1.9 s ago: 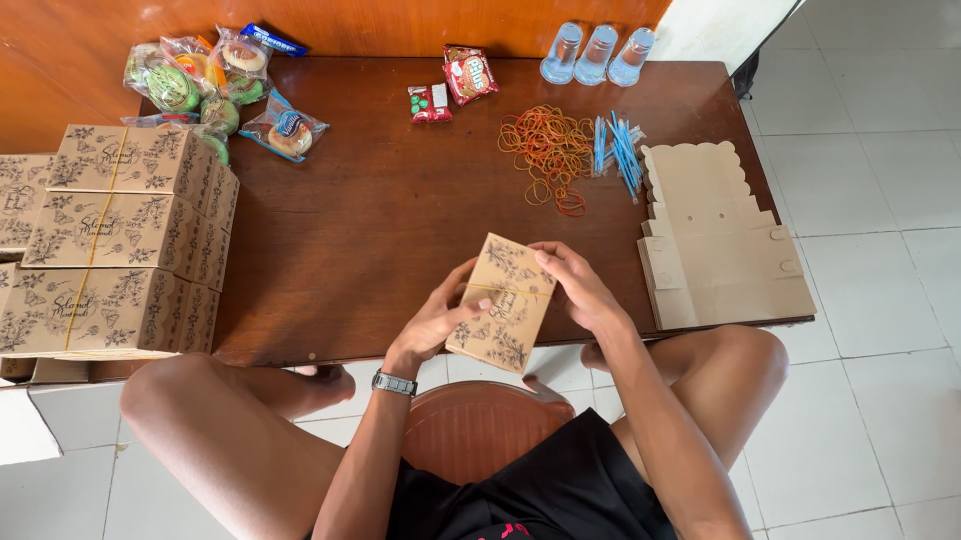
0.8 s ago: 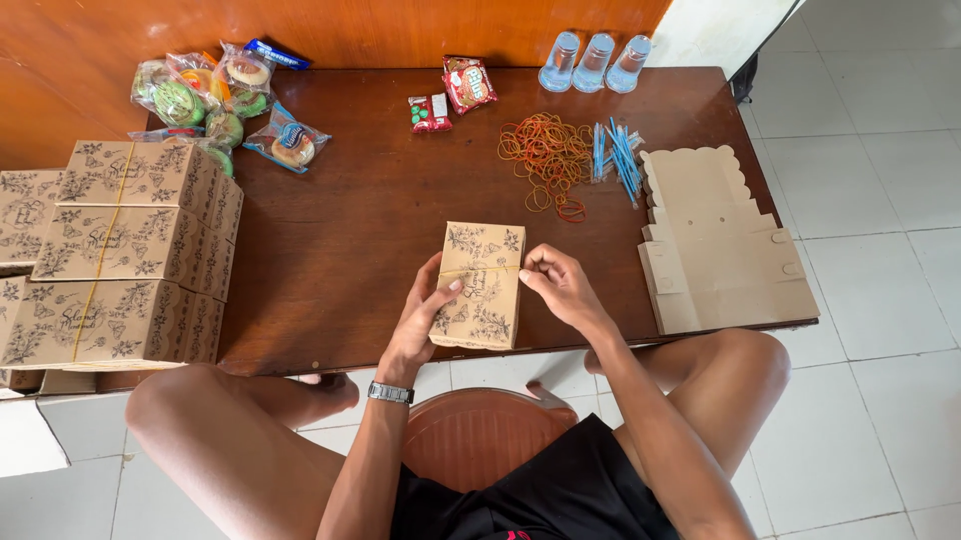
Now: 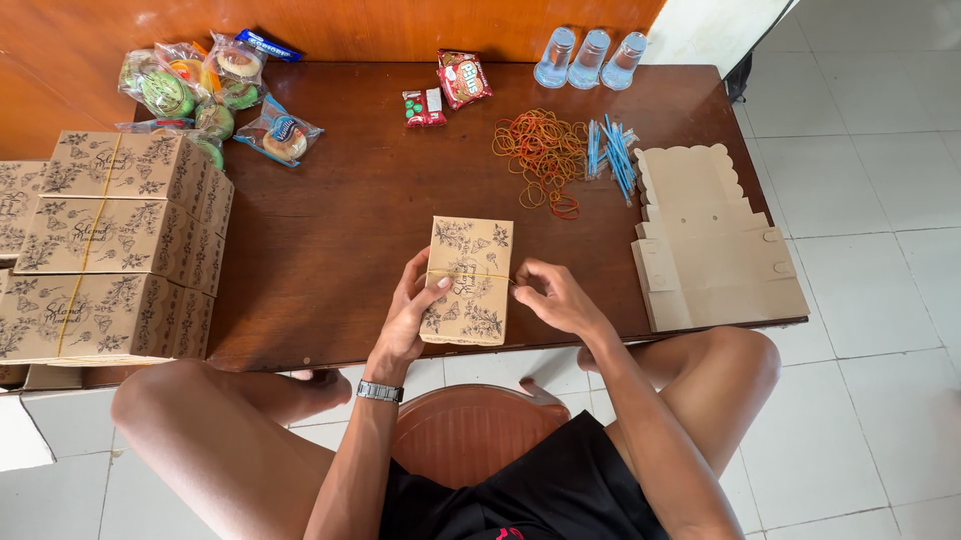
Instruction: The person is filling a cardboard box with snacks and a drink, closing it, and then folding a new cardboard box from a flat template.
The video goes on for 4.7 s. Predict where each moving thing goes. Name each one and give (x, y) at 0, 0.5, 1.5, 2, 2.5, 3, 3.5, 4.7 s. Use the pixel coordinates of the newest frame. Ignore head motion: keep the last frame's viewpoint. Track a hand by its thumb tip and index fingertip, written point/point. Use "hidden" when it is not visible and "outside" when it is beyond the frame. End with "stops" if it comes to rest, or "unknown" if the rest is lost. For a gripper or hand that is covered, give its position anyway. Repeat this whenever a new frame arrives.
floral printed cardboard snack box: (467, 279) (466, 281) (484, 314) (484, 270) (474, 273) stops
left hand: (447, 280)/(437, 248) (445, 281)/(441, 251) (472, 308)/(471, 273) (427, 265)/(417, 255) (433, 286)/(428, 269) (438, 283)/(427, 268) (434, 278)/(420, 258) (480, 308)/(434, 249)
right hand: (514, 294)/(520, 294) (518, 288)/(516, 283) (518, 276)/(505, 267) (521, 254)/(535, 241) (512, 265)/(525, 248) (510, 270)/(521, 252) stops

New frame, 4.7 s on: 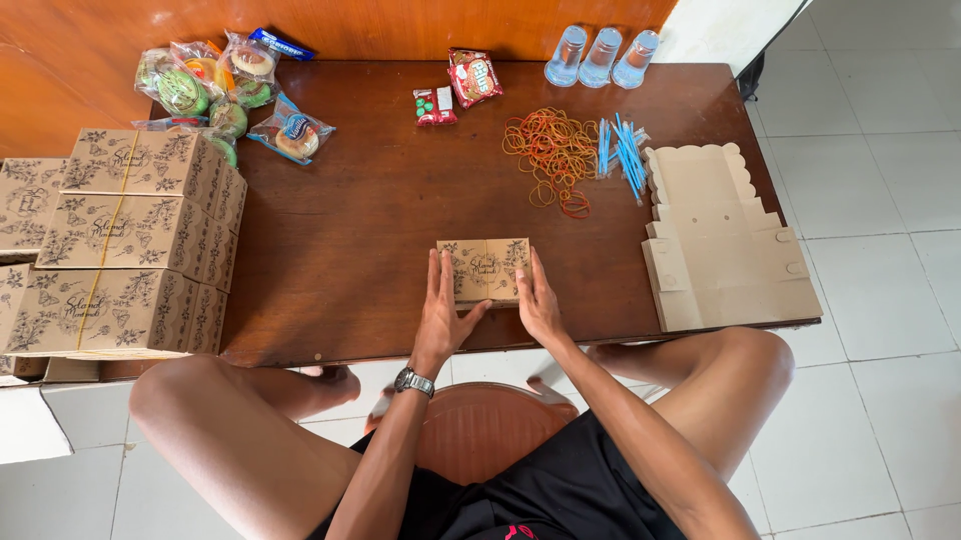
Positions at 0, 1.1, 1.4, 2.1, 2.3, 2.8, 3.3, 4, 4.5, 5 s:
floral printed cardboard snack box: (483, 272) (486, 273) (486, 271) (486, 273) (485, 273) (486, 273) (486, 273) (485, 273) (475, 270) (465, 260)
left hand: (490, 305)/(445, 246) (482, 318)/(460, 251) (503, 305)/(456, 247) (497, 288)/(466, 256) (489, 293)/(467, 258) (465, 282)/(435, 252) (449, 279)/(436, 254) (452, 296)/(436, 282) (451, 271)/(427, 263) (436, 259)/(395, 264)

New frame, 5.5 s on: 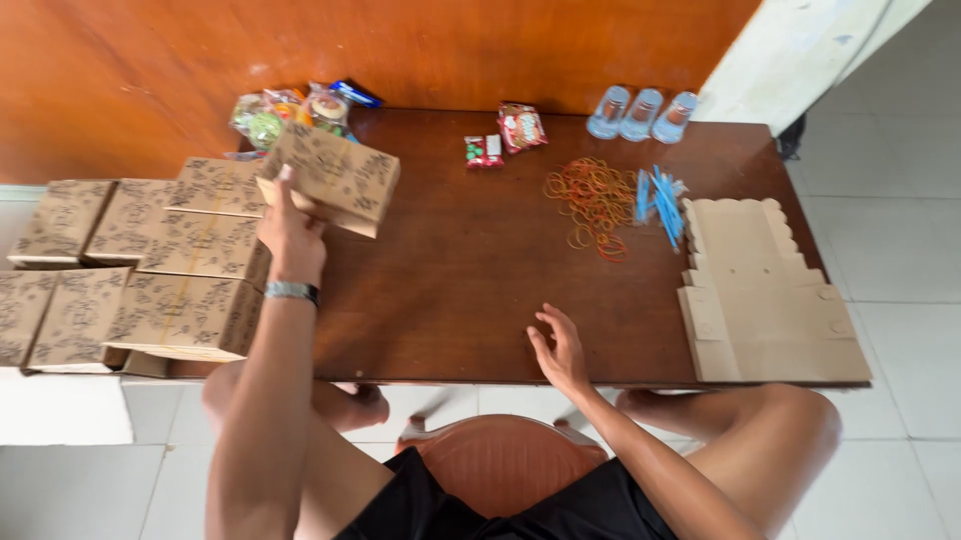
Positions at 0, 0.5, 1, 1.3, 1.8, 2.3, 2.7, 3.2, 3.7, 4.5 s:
floral printed cardboard snack box: (330, 177) (200, 146) (201, 156) (193, 161) (198, 162) (200, 164) stops
left hand: (286, 169)/(281, 197) (151, 136)/(160, 133) (154, 161)/(165, 161) (140, 162)/(149, 186) (148, 167)/(149, 196) (158, 170)/(148, 201) (153, 167)/(160, 196) (152, 166)/(152, 195) (168, 159)/(121, 162) (162, 196)/(165, 167)
right hand: (531, 329)/(538, 314) (527, 337)/(532, 322) (527, 340)/(530, 326) stops

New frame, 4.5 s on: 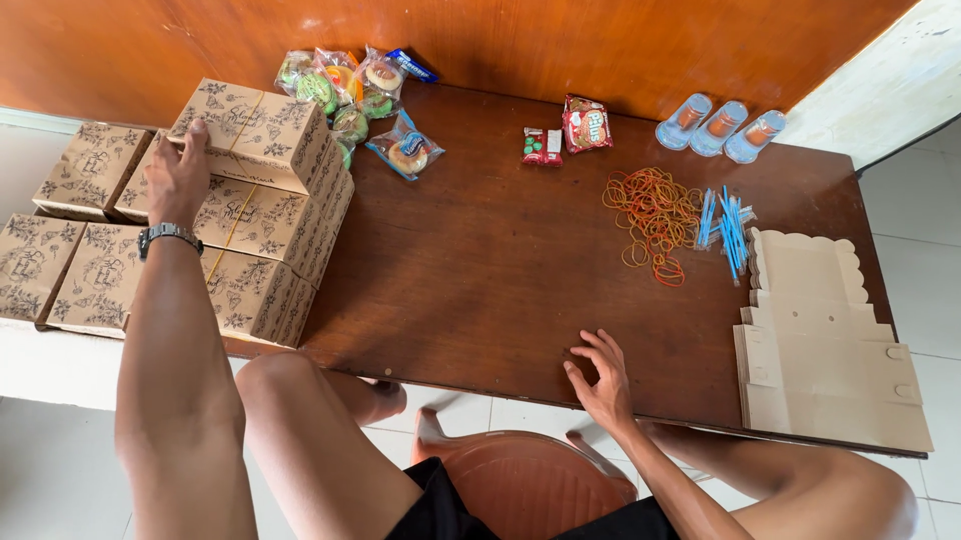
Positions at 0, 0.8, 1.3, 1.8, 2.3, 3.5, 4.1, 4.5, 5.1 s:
flat cardboard box template: (817, 339) (817, 339) (817, 339) (817, 339) (816, 338) (828, 327) (642, 315) (563, 304) (554, 300)
left hand: (192, 158)/(198, 125) (325, 142)/(302, 114) (491, 287)/(492, 263) (509, 361)/(506, 319) (508, 360)/(506, 319) (509, 362)/(506, 319) (507, 362)/(506, 319) (497, 332)/(498, 299) (517, 383)/(529, 357)
right hand: (569, 364)/(571, 355) (578, 366)/(585, 351) (659, 348)/(669, 333) (737, 369)/(783, 361) (743, 369)/(767, 367) (856, 372)/(847, 356) (601, 326)/(598, 307) (503, 332)/(505, 310) (596, 343)/(605, 324)

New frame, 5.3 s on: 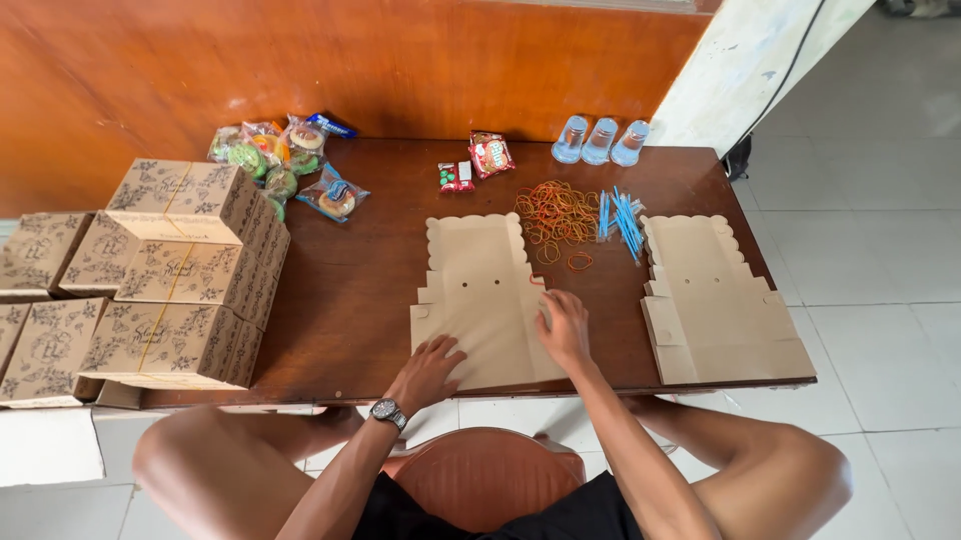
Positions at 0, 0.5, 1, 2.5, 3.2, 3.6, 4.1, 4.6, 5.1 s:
red rubber band: (538, 282) hidden hidden (577, 259) stops
left hand: (455, 382)/(463, 358) (455, 381)/(462, 358) (449, 398)/(458, 356) (435, 398)/(444, 349) (427, 346)/(434, 331) (439, 342)/(450, 311) (446, 367)/(463, 348) (457, 365)/(479, 355) (457, 369)/(480, 357)
right hand: (539, 312)/(542, 296) (557, 279)/(562, 265) (532, 390)/(523, 348) (536, 381)/(521, 362) (543, 334)/(538, 330) (539, 335)/(551, 305) (528, 358)/(520, 349) (509, 373)/(493, 352) (505, 376)/(495, 353)

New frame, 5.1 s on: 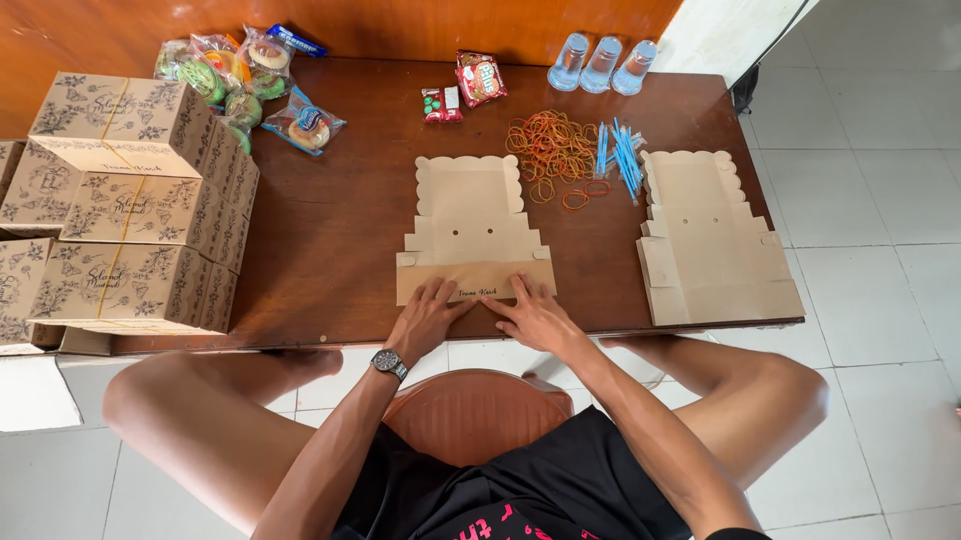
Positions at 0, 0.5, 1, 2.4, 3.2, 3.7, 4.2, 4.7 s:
flat cardboard box template: (473, 246) (472, 246) (471, 246) (464, 243) (470, 258) (473, 262) stops
left hand: (447, 315)/(470, 303) (437, 321)/(455, 306) (424, 323)/(439, 308) (418, 316)/(418, 273) (422, 327)/(424, 294) (428, 329)/(427, 295) (413, 316)/(417, 290) (411, 303)/(409, 294)
right hand: (496, 322)/(485, 300) (506, 319)/(503, 303) (521, 313)/(514, 301) (535, 304)/(531, 275) (527, 314)/(530, 285) (524, 316)/(528, 288) (530, 299)/(533, 287) (534, 302)/(533, 287)

